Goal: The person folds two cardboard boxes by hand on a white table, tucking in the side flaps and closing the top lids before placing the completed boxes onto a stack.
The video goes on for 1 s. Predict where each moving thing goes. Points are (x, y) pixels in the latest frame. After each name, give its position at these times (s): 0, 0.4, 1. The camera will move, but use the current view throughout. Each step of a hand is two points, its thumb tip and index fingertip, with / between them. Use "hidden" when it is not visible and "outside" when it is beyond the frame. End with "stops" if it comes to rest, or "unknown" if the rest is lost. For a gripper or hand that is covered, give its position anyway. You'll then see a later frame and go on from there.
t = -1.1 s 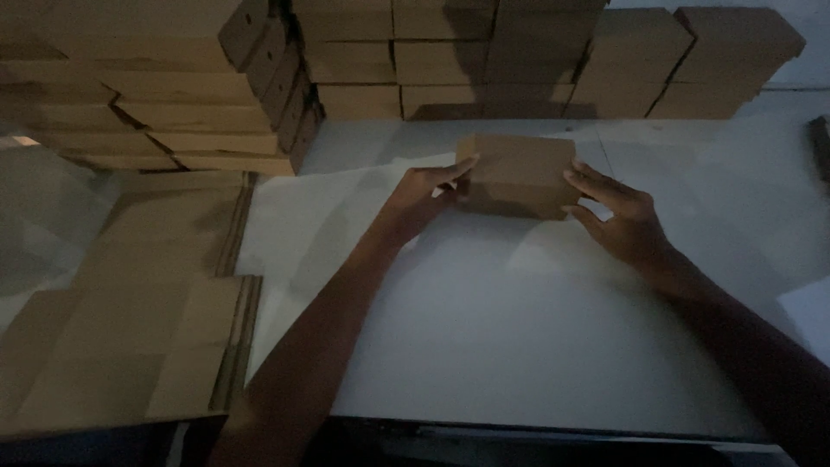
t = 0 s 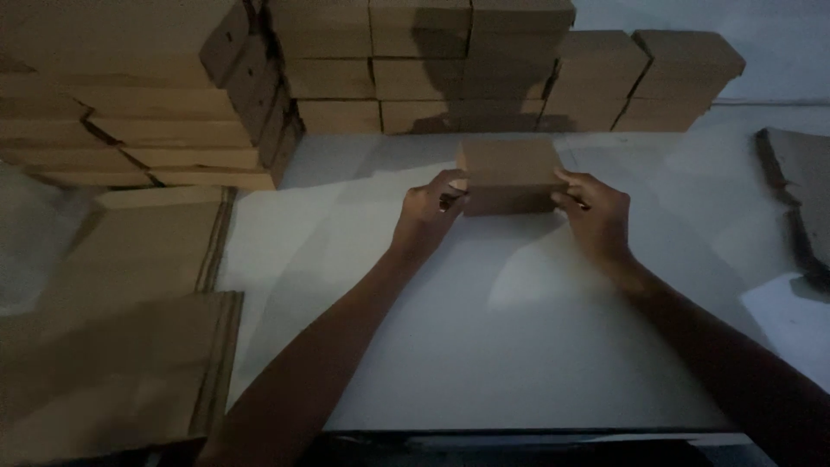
small folded brown cardboard box: (510, 175) (634, 75) (613, 29)
left hand: (467, 197)/(466, 175) (454, 205)/(461, 194) (451, 206)/(459, 199)
right hand: (552, 193)/(553, 168) (693, 82)/(682, 96) (648, 44)/(665, 6)

